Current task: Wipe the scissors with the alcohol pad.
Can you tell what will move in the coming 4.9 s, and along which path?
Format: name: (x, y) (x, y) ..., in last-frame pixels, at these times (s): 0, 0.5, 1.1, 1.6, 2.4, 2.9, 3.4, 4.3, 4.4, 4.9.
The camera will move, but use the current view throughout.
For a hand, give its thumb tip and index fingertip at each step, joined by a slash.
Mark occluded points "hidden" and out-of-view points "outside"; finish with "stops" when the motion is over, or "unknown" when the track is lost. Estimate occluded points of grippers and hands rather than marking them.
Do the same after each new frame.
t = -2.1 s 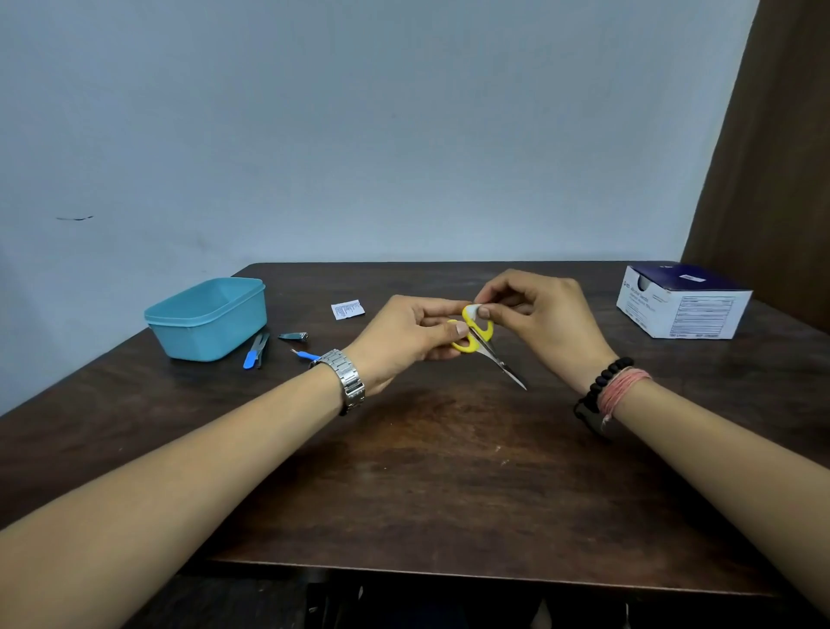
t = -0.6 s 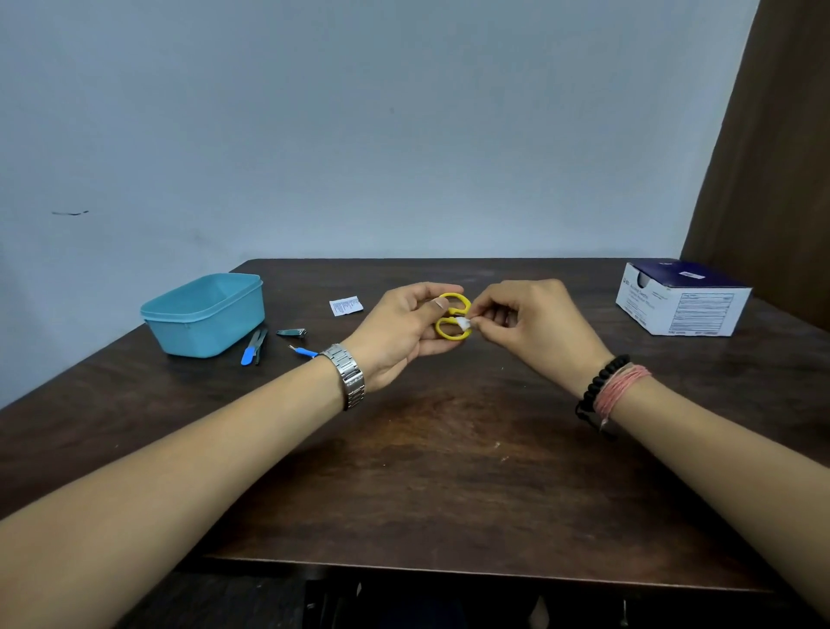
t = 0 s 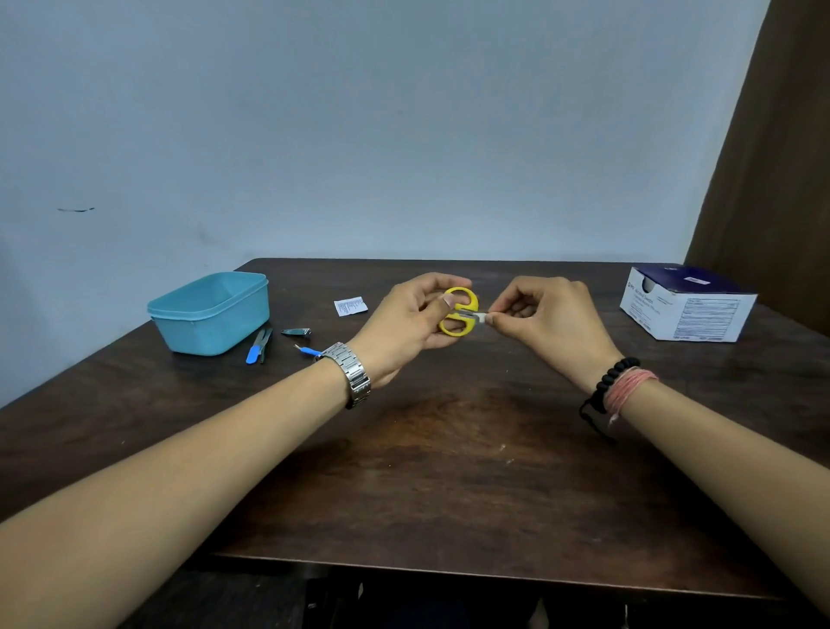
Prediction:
small yellow-handled scissors: (473, 315) (478, 317) (469, 308) (463, 301) (460, 293) (479, 297) (481, 301) stops
white alcohol pad: (480, 318) (480, 318) (484, 310) (504, 305) (521, 297) (508, 284) (502, 294) (507, 294) (519, 280) (513, 284)
left hand: (457, 298)/(471, 289) (459, 300)/(472, 290) (442, 295)/(453, 286) (434, 291)/(444, 282) (428, 286)/(437, 275) (452, 295)/(462, 287) (453, 295)/(465, 290) (458, 302)/(465, 298) (457, 298)/(464, 295) (456, 305)/(463, 300)
right hand: (488, 316)/(494, 317) (492, 318)/(498, 318) (496, 313)/(494, 311) (513, 306)/(513, 307) (522, 295)/(522, 293) (508, 291)/(509, 280) (504, 290)/(511, 276) (508, 290)/(518, 271) (520, 277)/(532, 259) (517, 282)/(528, 262)

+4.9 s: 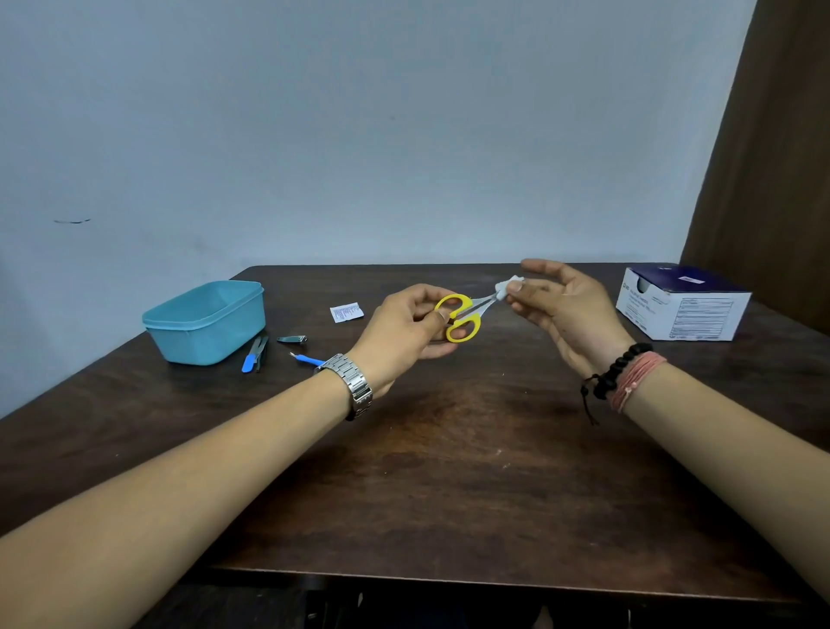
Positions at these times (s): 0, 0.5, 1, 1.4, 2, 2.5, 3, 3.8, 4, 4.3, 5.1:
small yellow-handled scissors: (479, 307) (471, 302) (472, 309) (468, 309) (466, 311) (464, 324) (468, 318) (462, 328) (460, 326) (462, 324) (473, 331)
white alcohol pad: (507, 287) (494, 296) (472, 317) (464, 329) (474, 319) (473, 325) (473, 318) (484, 307) (470, 309) (472, 313) (488, 292)
left hand: (450, 309)/(457, 304) (448, 313)/(448, 310) (458, 314)/(459, 310) (456, 313)/(457, 310) (453, 307)/(454, 306) (446, 294)/(460, 304) (469, 320)/(470, 309) (476, 327)/(481, 310) (474, 328)/(482, 315) (473, 329)/(481, 322) (479, 337)/(487, 334)
right hand: (510, 285)/(521, 265) (499, 289)/(500, 277) (474, 314)/(465, 287) (462, 325)/(456, 302) (477, 315)/(472, 299) (472, 321)/(471, 306) (472, 313)/(482, 298) (484, 302)/(489, 293) (473, 312)/(469, 297) (472, 315)/(473, 310) (493, 297)/(489, 277)

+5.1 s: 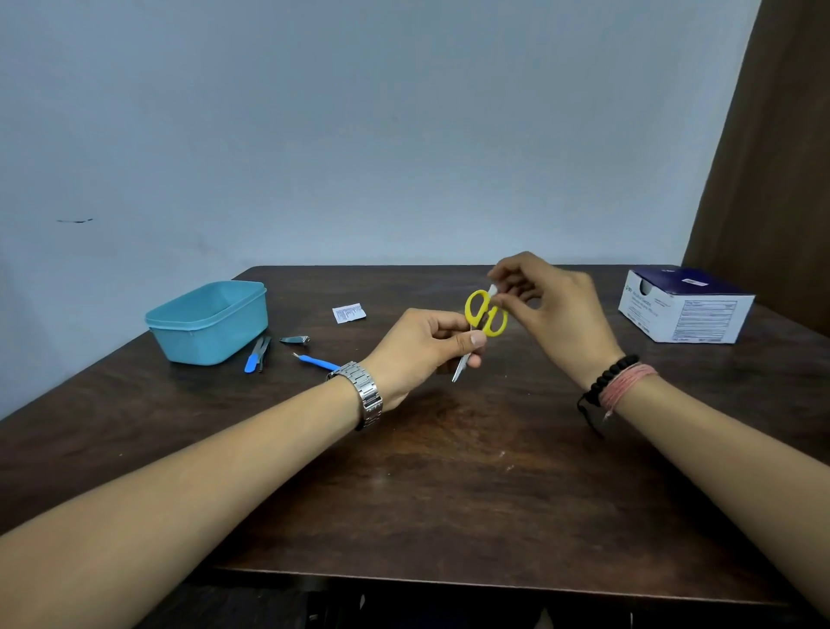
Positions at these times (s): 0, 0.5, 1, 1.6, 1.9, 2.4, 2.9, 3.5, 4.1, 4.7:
small yellow-handled scissors: (476, 333) (470, 329) (466, 322) (477, 307) (472, 308) (481, 309) (478, 309) (482, 316) (477, 311) (475, 312)
white alcohol pad: (492, 294) (483, 303) (484, 300) (504, 274) (493, 287) (481, 291) (486, 290) (493, 290) (485, 296) (498, 291)
left hand: (482, 339)/(491, 336) (476, 332)/(484, 329) (471, 324)/(479, 324) (482, 311)/(485, 312) (472, 308)/(475, 293) (475, 310)/(500, 316) (469, 306)/(491, 309) (474, 309)/(493, 318) (466, 307)/(485, 310) (464, 309)/(489, 314)
right hand: (497, 298)/(492, 279) (489, 309)/(484, 292) (489, 302)/(487, 291) (508, 271)/(512, 269) (495, 290)/(500, 281) (492, 296)/(490, 292) (492, 293)/(494, 292) (503, 291)/(507, 295) (498, 300)/(494, 298) (506, 290)/(506, 291)

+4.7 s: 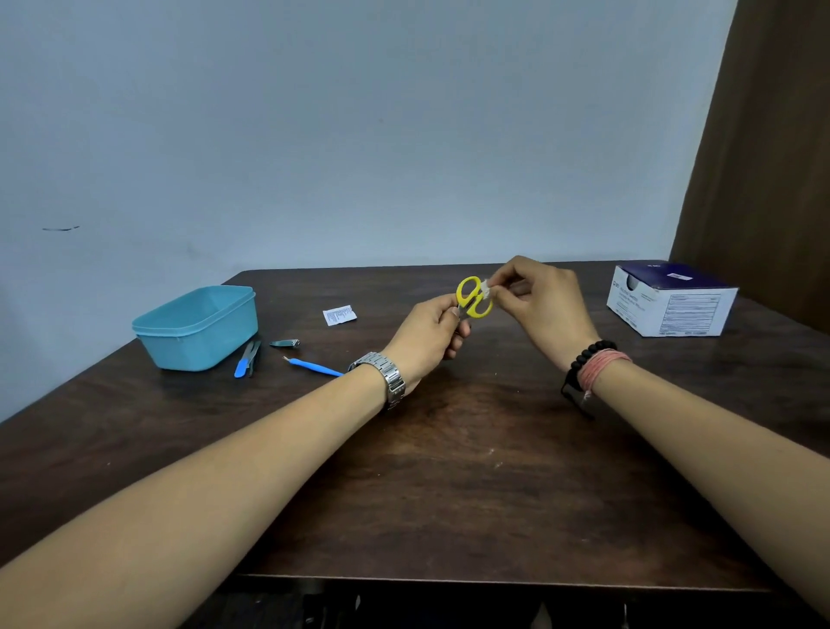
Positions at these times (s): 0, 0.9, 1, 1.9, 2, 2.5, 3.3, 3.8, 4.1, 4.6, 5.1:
small yellow-handled scissors: (464, 311) (455, 308) (452, 312) (439, 291) (440, 290) (436, 282) (436, 280) (457, 286) (441, 279) (470, 287) (465, 287)
white alcohol pad: (486, 289) (458, 313) (454, 314) (457, 319) (459, 322) (457, 310) (461, 293) (487, 280) (513, 271) (498, 272) (488, 296)
left hand: (452, 308)/(478, 312) (455, 295)/(460, 294) (449, 291)/(454, 293) (431, 273)/(431, 270) (431, 273)/(432, 271) (425, 268)/(420, 270) (424, 272)/(418, 277) (451, 284)/(444, 279) (435, 282)/(426, 279) (460, 295)/(452, 286) (454, 299)/(442, 289)
right hand: (494, 288)/(494, 289) (470, 318)/(465, 316) (466, 321)/(462, 318) (464, 319)/(466, 314) (464, 320)/(466, 310) (466, 310)/(464, 305) (469, 315)/(459, 285) (486, 280)/(484, 279) (514, 275)/(511, 272) (498, 274)/(498, 272) (485, 303)/(485, 295)

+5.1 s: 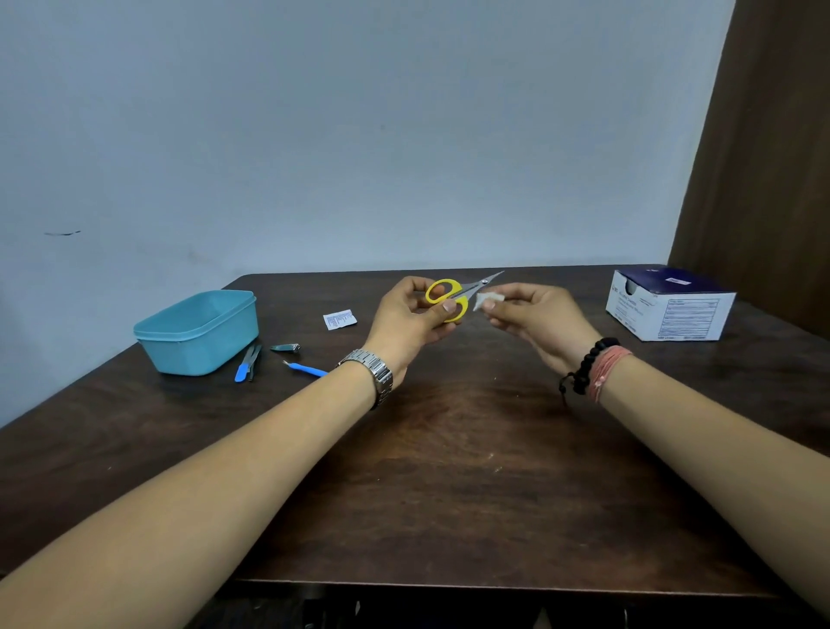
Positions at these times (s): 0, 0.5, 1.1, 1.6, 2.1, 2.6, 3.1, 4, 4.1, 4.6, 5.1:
small yellow-handled scissors: (464, 292) (474, 309) (458, 328) (445, 316) (426, 300) (429, 300) (427, 300) (432, 296) (440, 304) (440, 297) (413, 286)
white alcohol pad: (488, 301) (477, 302) (457, 316) (444, 319) (443, 326) (465, 313) (457, 318) (440, 323) (444, 318) (436, 337) (453, 308)
left hand: (454, 304)/(441, 294) (475, 305)/(467, 293) (453, 295)/(454, 300) (437, 283)/(440, 293) (409, 271)/(411, 279) (416, 270)/(418, 277) (417, 271)/(418, 277) (416, 269)/(420, 276) (429, 276)/(432, 283) (431, 274)/(433, 281) (401, 256)/(408, 260)
right hand: (484, 308)/(484, 300) (473, 304)/(471, 305) (457, 318)/(463, 313) (452, 317)/(450, 316) (450, 327)/(449, 324) (470, 314)/(470, 314) (463, 319)/(463, 318) (447, 323)/(445, 320) (451, 316)/(450, 314) (438, 333)/(438, 332) (457, 306)/(447, 298)

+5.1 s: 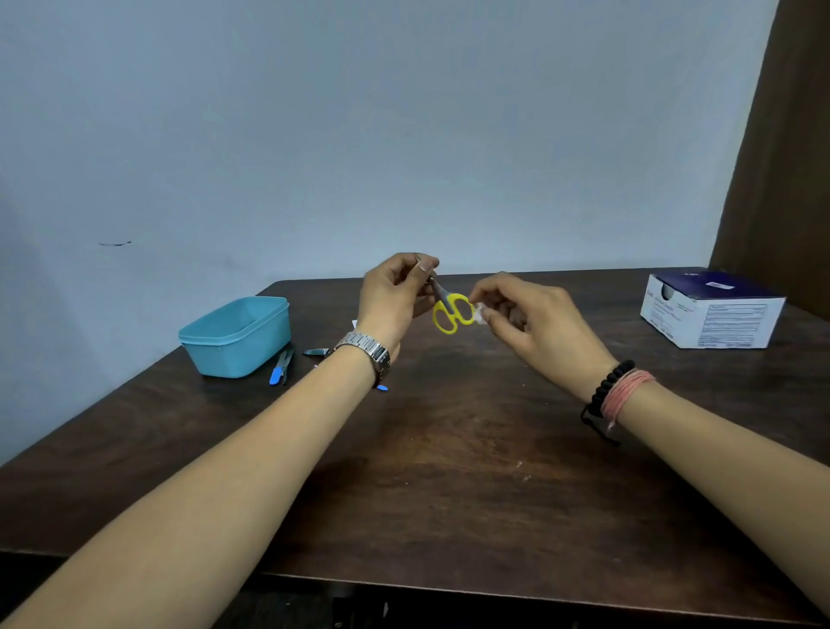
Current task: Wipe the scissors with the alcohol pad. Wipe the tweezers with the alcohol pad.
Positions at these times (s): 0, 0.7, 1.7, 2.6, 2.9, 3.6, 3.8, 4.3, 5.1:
small yellow-handled scissors: (440, 292) (227, 292) hidden hidden hidden hidden hidden hidden hidden
white alcohol pad: (480, 314) (474, 332) (481, 340) (489, 303) (493, 297) (479, 315) (477, 313) (482, 316) (493, 309)
dark metal tweezers: (285, 366) (285, 366) (284, 363) (450, 308) (485, 341) (481, 340) (479, 337) (477, 337) (493, 334)
left hand: (428, 263)/(436, 266) (238, 261)/(251, 274) (278, 361)/(295, 368) (442, 293)/(463, 281) (474, 321)/(492, 285) (471, 326)/(482, 273) (472, 325)/(472, 293) (469, 322)/(471, 303) (487, 333)/(487, 294)
right hand: (485, 312)/(474, 304) (469, 326)/(486, 333) (473, 332)/(473, 332) (494, 298)/(495, 295) (500, 294)/(500, 289) (488, 309)/(481, 305) (488, 313)/(488, 305) (497, 312)/(492, 313) (492, 314)/(499, 311)

